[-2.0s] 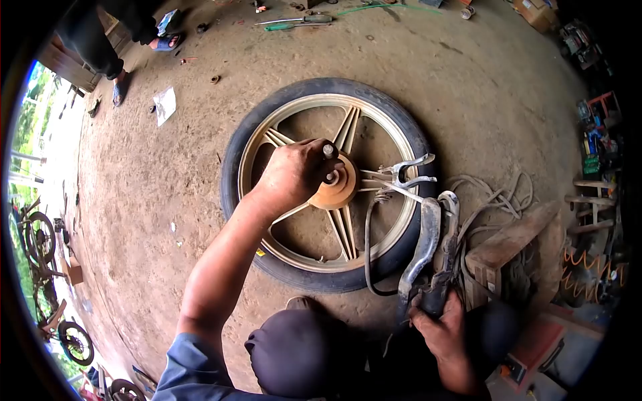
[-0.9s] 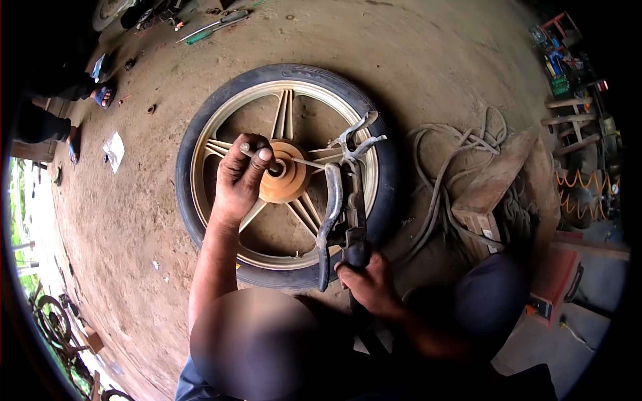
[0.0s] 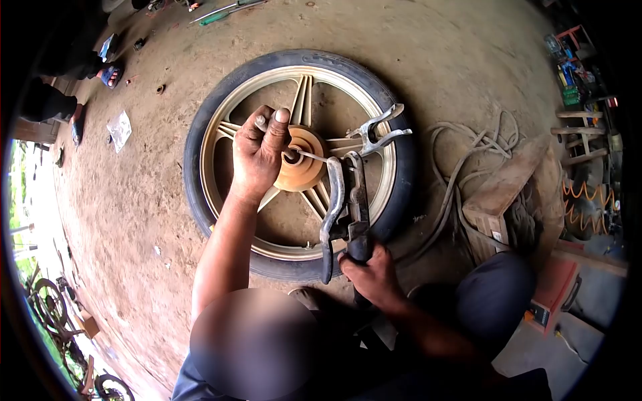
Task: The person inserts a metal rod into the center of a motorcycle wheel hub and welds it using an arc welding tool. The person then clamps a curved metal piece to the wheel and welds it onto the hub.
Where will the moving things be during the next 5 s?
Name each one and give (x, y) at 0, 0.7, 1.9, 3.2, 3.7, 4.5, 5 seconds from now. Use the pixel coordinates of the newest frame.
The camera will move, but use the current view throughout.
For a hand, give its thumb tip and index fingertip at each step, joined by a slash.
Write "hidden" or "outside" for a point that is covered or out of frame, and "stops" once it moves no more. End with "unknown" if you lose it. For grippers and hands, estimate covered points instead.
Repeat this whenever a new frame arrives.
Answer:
metal rod: (274, 138) (282, 139) (282, 144) (266, 177) stops
left hand: (284, 112)/(282, 133) (290, 118)/(287, 136) (281, 119)/(283, 138) (235, 165)/(256, 186) (237, 164)/(262, 186) (245, 161)/(270, 180) (242, 161)/(268, 181)
right hand: (343, 259)/(348, 251) (341, 255)/(344, 248) (345, 254)/(348, 236) (342, 262)/(345, 251) (342, 262)/(346, 257) (342, 259)/(347, 250) (339, 259)/(344, 260)

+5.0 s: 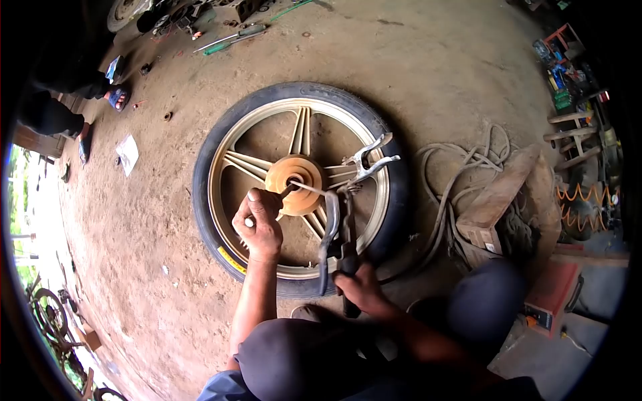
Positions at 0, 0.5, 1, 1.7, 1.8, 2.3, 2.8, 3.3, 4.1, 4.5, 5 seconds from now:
arc welding electrode holder: (340, 239) (336, 236) (344, 239) (345, 235) (346, 235) (348, 232) (352, 227) (353, 222) (356, 223) (345, 227) (344, 225)
metal rod: (272, 203) (269, 207) (273, 203) (284, 183) stops
left hand: (250, 189)/(273, 206) (245, 190)/(270, 205) (251, 190)/(272, 209) (271, 153)/(285, 177) stops
right hand: (338, 275)/(342, 276) (335, 276)/(342, 274) (336, 277)/(342, 282) (341, 273)/(344, 278) (339, 272)/(342, 275) (340, 267)/(340, 267) (338, 266)/(341, 266) (344, 261)/(346, 265) (351, 264)/(351, 265) (343, 267)/(348, 270) (344, 266)/(345, 265)

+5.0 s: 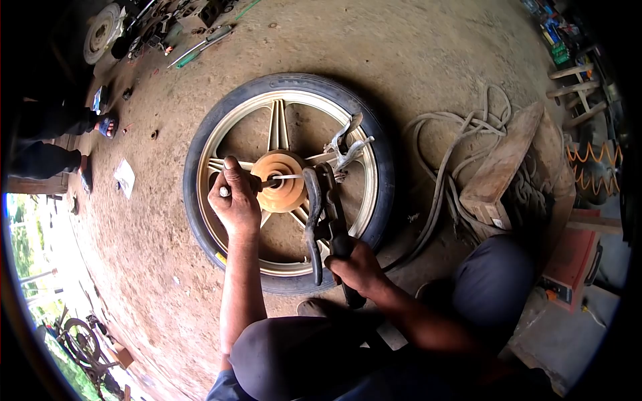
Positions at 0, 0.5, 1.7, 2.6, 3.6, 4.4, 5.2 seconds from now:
arc welding electrode holder: (327, 219) (323, 217) (343, 205) (329, 216) (313, 225) (337, 213) (330, 211)
right hand: (331, 261)/(332, 260) (336, 253)/(342, 244) (336, 252)/(337, 255) (329, 258)/(332, 262) (330, 259)/(341, 252) (331, 253)/(332, 252) (335, 254)/(336, 253)

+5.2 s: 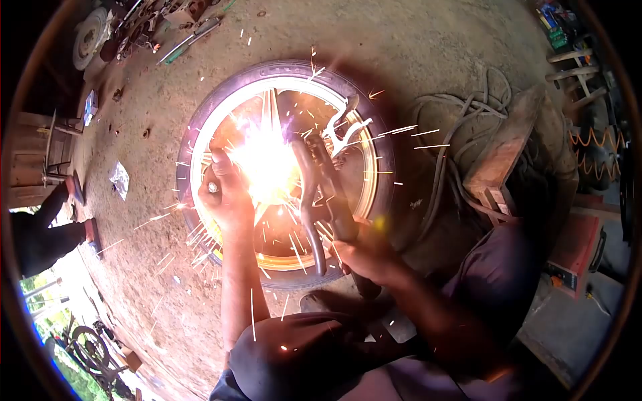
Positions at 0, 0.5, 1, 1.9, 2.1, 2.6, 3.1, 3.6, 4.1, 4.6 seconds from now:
arc welding electrode holder: (328, 200) (326, 205) (324, 205) (327, 203) (326, 204) (318, 205) (324, 203) (324, 204) (323, 203) (343, 196)
left hand: (212, 149)/(235, 181) (213, 150)/(238, 178) (213, 152)/(238, 177) (215, 152)/(242, 168) (213, 152)/(239, 178) (212, 153)/(237, 179) (213, 155)/(239, 160) (214, 154)/(239, 162) (210, 151)/(240, 173) (214, 151)/(237, 178)

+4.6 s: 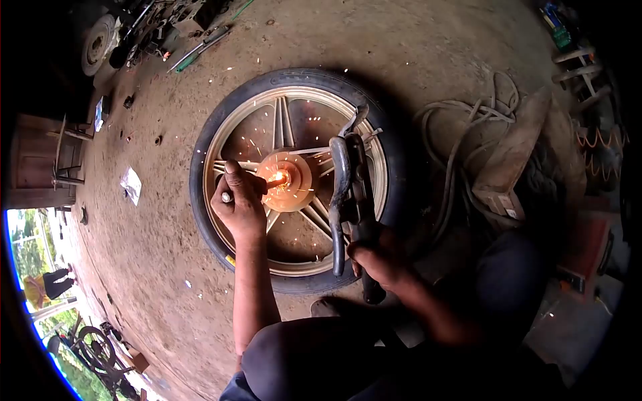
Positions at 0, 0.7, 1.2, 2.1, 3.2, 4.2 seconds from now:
arc welding electrode holder: (354, 205) (345, 212) (335, 217) (328, 221) (343, 222) (331, 216)
left hand: (227, 162)/(250, 188) (227, 160)/(250, 187) (233, 161)/(254, 181) (234, 159)/(254, 179) (235, 242)/(236, 242) (248, 245)/(247, 244)
right hand: (350, 250)/(352, 247) (346, 258)/(350, 258) (344, 262)/(351, 257) (337, 257)/(345, 243) (346, 265)/(351, 268) (345, 257)/(353, 252)

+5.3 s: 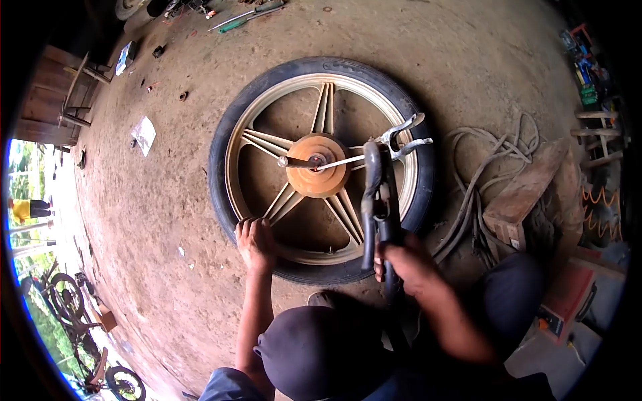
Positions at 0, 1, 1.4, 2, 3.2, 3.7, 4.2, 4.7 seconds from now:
arc welding electrode holder: (381, 204) (450, 184) (415, 206) (382, 207) (366, 199) (363, 200) stops
right hand: (374, 249)/(375, 252) (433, 251)/(428, 232) (401, 258)/(404, 254) (374, 254)/(378, 253) (365, 247)/(372, 246) (364, 246)/(371, 244) (363, 246)/(371, 234) (365, 245)/(374, 242)

